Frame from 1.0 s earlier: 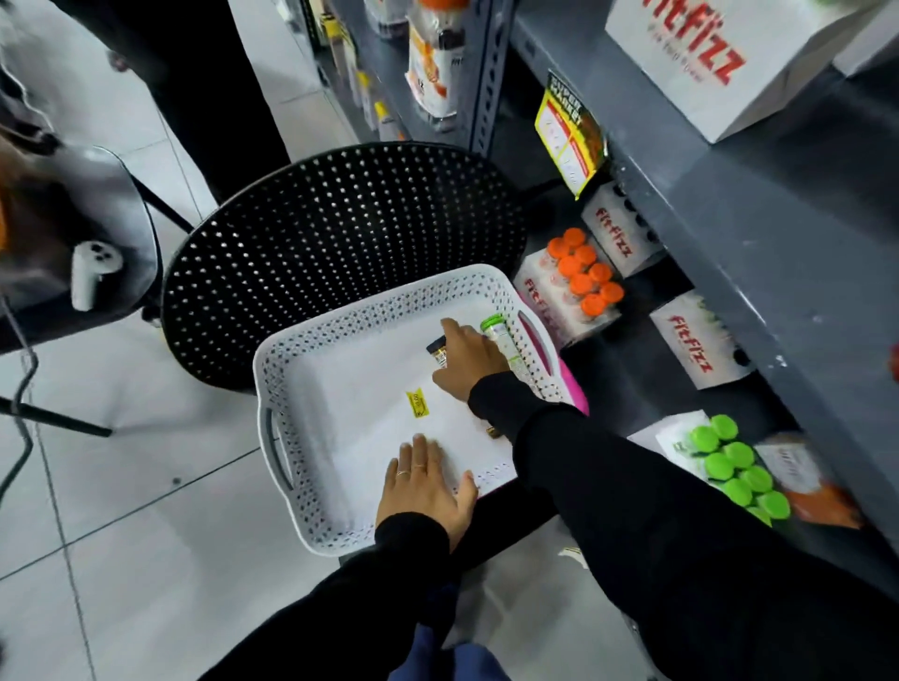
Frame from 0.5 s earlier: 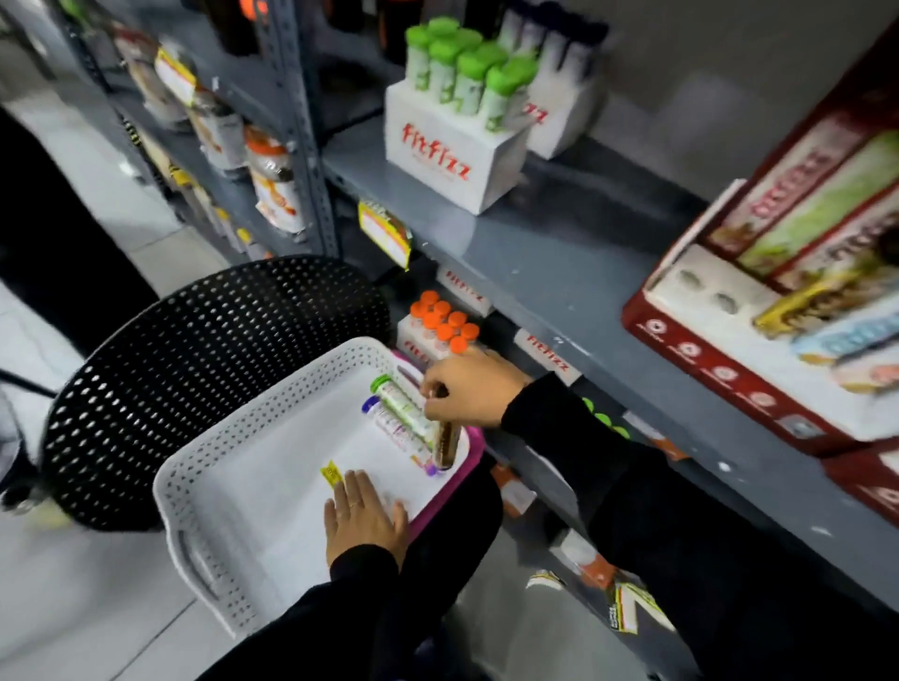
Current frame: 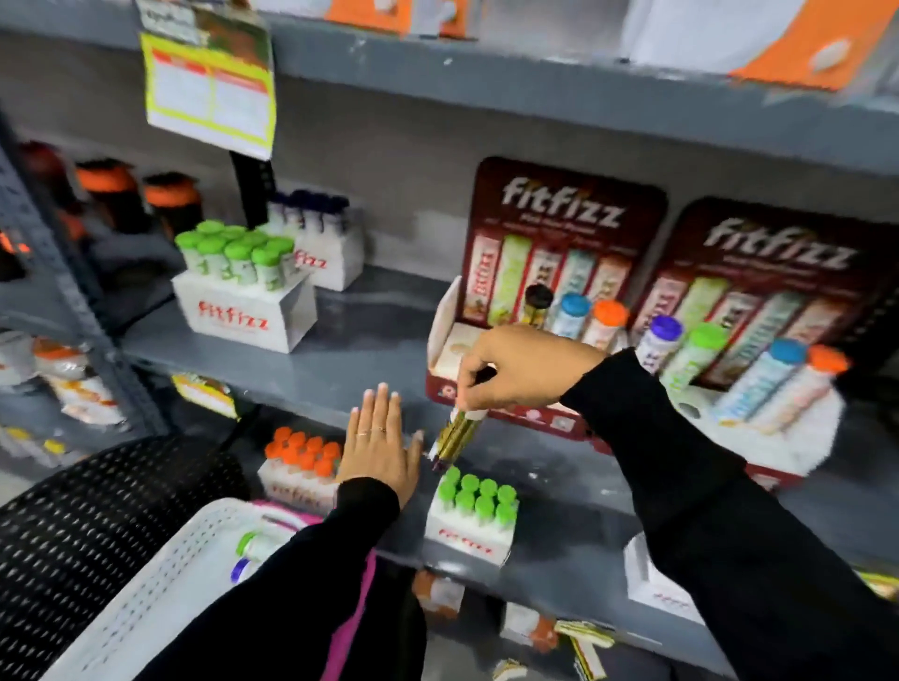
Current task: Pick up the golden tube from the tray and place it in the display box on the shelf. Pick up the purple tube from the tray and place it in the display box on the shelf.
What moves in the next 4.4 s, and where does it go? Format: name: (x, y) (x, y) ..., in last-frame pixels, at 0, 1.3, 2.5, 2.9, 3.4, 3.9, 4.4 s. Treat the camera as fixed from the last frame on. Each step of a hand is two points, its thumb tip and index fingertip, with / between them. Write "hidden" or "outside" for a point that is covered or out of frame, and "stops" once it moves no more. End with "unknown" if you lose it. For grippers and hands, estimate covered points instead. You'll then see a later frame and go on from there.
golden tube with black cap: (455, 433) (721, 416) (730, 382) (726, 381) (676, 393) hidden hidden
white tube with purple cap: (249, 571) (249, 571) (249, 571) (249, 571) (249, 571) (243, 582) (301, 522)
left hand: (415, 432)/(390, 394) (444, 425)/(415, 394) (444, 425)/(413, 394) (444, 424)/(413, 394) (363, 530)/(335, 528) (304, 654)/(259, 667) (299, 641)/(258, 638)
right hand: (461, 401)/(461, 403) (764, 357)/(739, 355) (773, 341)/(765, 328) (763, 335)/(744, 323) (361, 450)/(340, 449) (261, 588)/(254, 564) (278, 520)/(304, 526)

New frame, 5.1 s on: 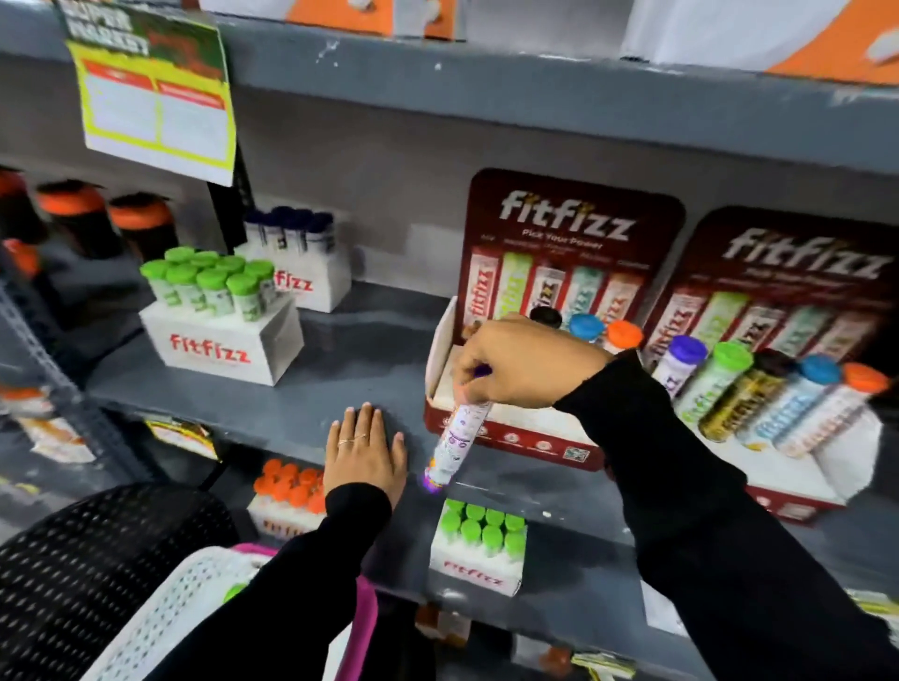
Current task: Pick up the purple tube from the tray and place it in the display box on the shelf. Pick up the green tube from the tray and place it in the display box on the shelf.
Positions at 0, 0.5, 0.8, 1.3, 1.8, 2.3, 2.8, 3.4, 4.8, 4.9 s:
white tube with purple cap: (457, 440) (497, 383) (494, 348) (474, 338) (477, 332) (467, 335) stops
white tube with green cap: (236, 591) (236, 591) (236, 591) (236, 591) (236, 591) (236, 591) (236, 591) (251, 622) (510, 378) (518, 357)
left hand: (396, 434)/(372, 407) (395, 432)/(374, 402) (396, 432)/(375, 400) (395, 432)/(376, 402) (397, 432)/(375, 401) (397, 432)/(376, 402) (311, 643)/(275, 631) outside (413, 431)/(387, 400) (413, 431)/(386, 400)
right hand: (457, 392)/(458, 400) (517, 359)/(487, 338) (502, 309)/(492, 293) (477, 305)/(485, 295) (482, 302)/(483, 271) (471, 304)/(476, 260) (245, 487)/(242, 451) (261, 620)/(246, 587) (534, 348)/(489, 350) (547, 330)/(501, 330)

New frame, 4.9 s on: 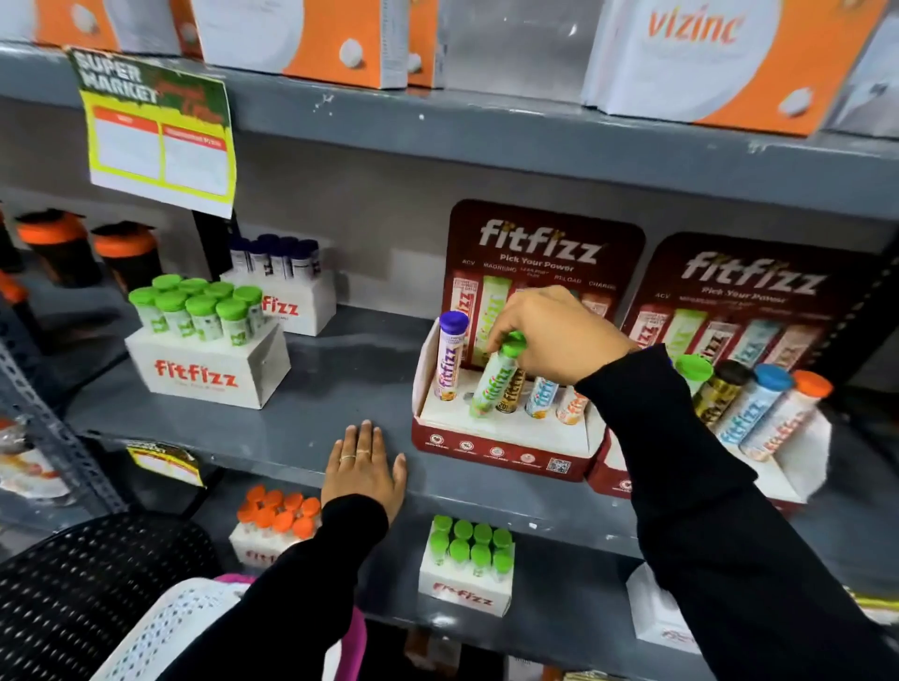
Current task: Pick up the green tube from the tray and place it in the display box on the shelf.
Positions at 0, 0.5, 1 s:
white tube with green cap: (497, 374) (489, 370) (481, 362)
right hand: (523, 347)/(481, 349) (511, 352)/(481, 334) (502, 343)/(480, 296)

